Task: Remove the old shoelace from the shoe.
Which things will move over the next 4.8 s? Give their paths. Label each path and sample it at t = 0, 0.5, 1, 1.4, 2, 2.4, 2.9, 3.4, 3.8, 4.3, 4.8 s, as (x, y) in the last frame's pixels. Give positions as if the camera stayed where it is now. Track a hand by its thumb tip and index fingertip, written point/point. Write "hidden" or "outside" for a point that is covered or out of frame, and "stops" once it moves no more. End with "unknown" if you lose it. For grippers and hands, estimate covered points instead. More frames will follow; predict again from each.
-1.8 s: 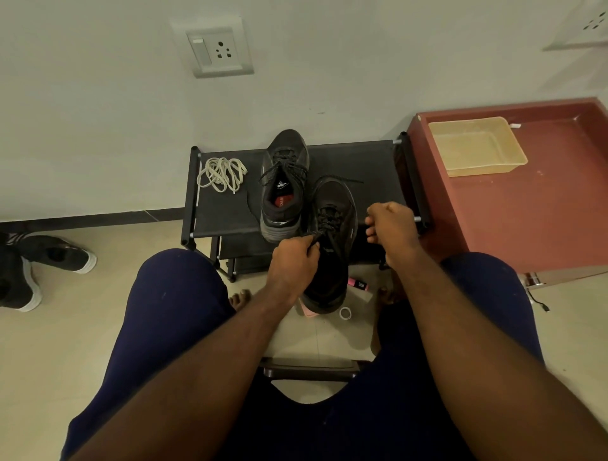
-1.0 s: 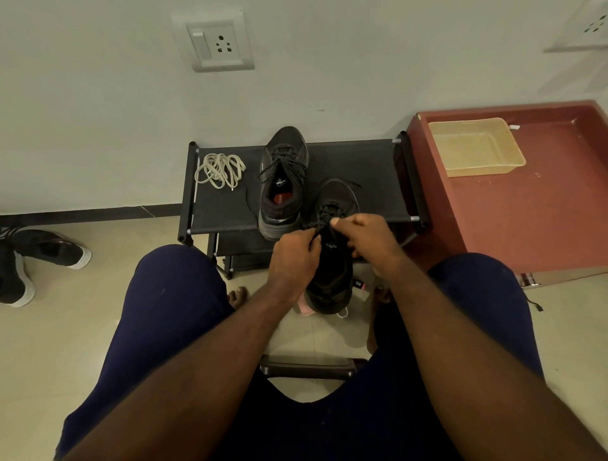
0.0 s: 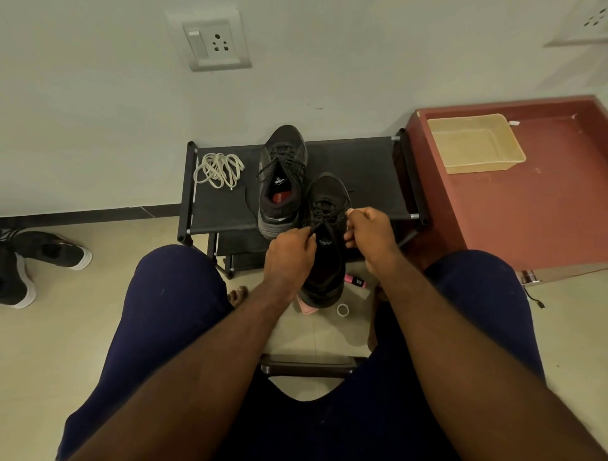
left hand: (311, 233)/(310, 238) (311, 234)/(311, 236) (311, 233)/(313, 236) (314, 232)/(316, 234) (314, 232)/(316, 236) (310, 230)/(314, 231) (312, 235)/(315, 236) (313, 232)/(318, 234) (314, 235)/(318, 240) (314, 231)/(319, 232) (331, 245)/(329, 235)
right hand: (351, 213)/(346, 221) (339, 215)/(338, 228) (331, 225)/(336, 236) (340, 208)/(343, 225) (348, 208)/(345, 223) (366, 197)/(358, 201) (331, 226)/(331, 236) (365, 197)/(359, 207) (338, 226)/(345, 236) (344, 233)/(356, 204) (348, 237)/(347, 229)

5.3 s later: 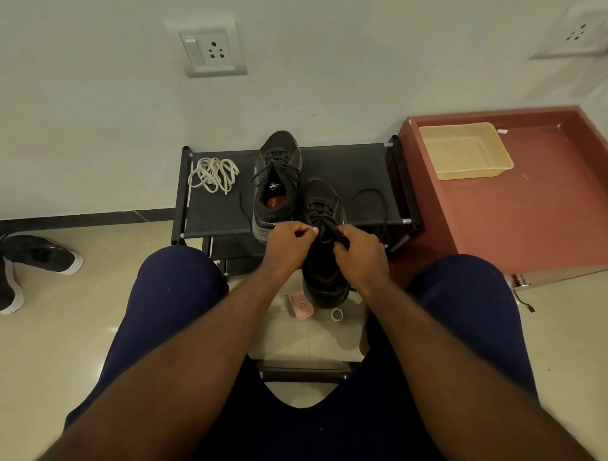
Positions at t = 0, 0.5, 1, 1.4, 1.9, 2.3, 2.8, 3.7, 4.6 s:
left hand: (314, 228)/(315, 231) (317, 227)/(317, 233) (315, 227)/(307, 247) (339, 234)/(353, 236) (317, 228)/(315, 229) (308, 215)/(313, 220) (301, 203)/(308, 212) (305, 214)/(307, 210) (309, 218)/(307, 227)

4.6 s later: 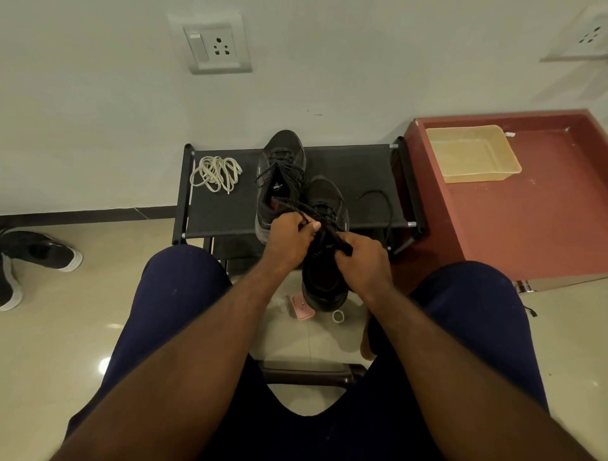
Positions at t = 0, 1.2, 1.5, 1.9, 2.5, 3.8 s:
black shoelace: (316, 214) (316, 212) (309, 207) (318, 216) (318, 214) (301, 205)
left hand: (314, 221)/(312, 230) (309, 218)/(307, 230) (240, 168)/(244, 170) (311, 229)/(312, 223) (313, 227)/(311, 227) (196, 123)/(203, 121)

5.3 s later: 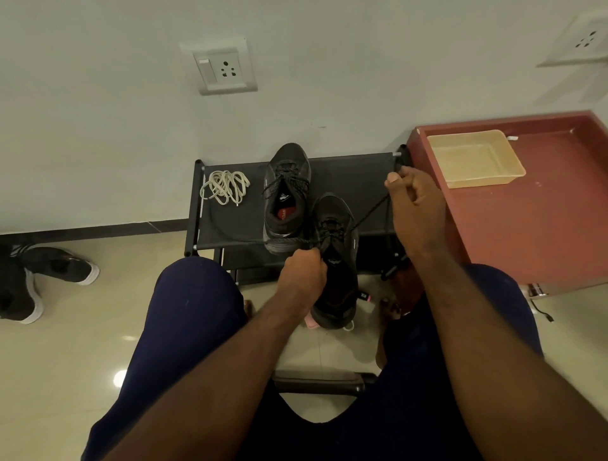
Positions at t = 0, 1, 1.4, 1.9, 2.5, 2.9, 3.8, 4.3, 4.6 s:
left hand: (320, 257)/(316, 262) (324, 256)/(316, 266) (329, 233)/(331, 224) (317, 223)/(317, 225) (316, 224)/(323, 216) (323, 228)/(325, 230) (313, 204)/(318, 194) (329, 234)/(331, 230) (308, 203)/(316, 196)
right hand: (394, 174)/(392, 178) (346, 252)/(349, 254) (345, 255)/(342, 255) (345, 260)/(344, 266) (343, 261)/(341, 261) (342, 262)/(341, 260) (342, 259)/(341, 254) (343, 264)/(343, 266) (341, 260)/(342, 261)

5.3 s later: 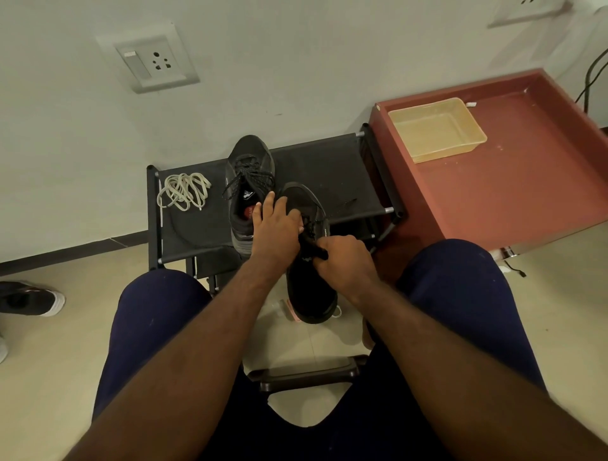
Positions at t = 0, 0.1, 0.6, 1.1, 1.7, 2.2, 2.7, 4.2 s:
left hand: (298, 224)/(296, 218) (293, 217)/(294, 214) (303, 226)/(310, 217) (266, 196)/(268, 186) (280, 205)/(285, 205) (287, 234)/(284, 244) (287, 250)/(287, 241) (284, 262)/(286, 237)
right hand: (316, 256)/(317, 260) (316, 255)/(318, 258) (316, 255)/(315, 255) (315, 254)/(314, 254) (313, 253)/(315, 256) (313, 253)/(317, 251) (323, 247)/(326, 251) (311, 226)/(310, 223)

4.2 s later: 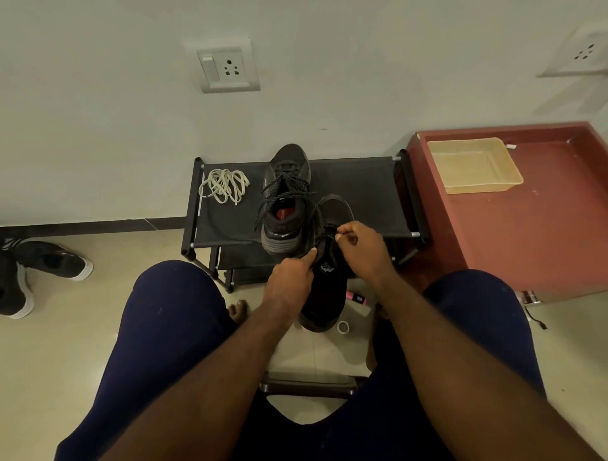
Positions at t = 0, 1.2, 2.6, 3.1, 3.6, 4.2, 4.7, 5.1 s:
black shoelace: (329, 234) (336, 232) (329, 236) (325, 238) (335, 228) (329, 235) (342, 230) (336, 232)
left hand: (308, 265)/(313, 243) (310, 264)/(313, 241) (310, 266)/(313, 243) (312, 265)/(316, 242) (313, 264)/(316, 241) (312, 264)/(315, 247) (314, 262)/(313, 259) (313, 263)/(313, 262)
right hand: (339, 235)/(338, 233) (358, 220)/(353, 221) (334, 237)/(337, 242) (326, 244)/(328, 239) (355, 208)/(348, 216) (332, 240)/(333, 245) (382, 202)/(378, 200) (399, 193)/(395, 187)

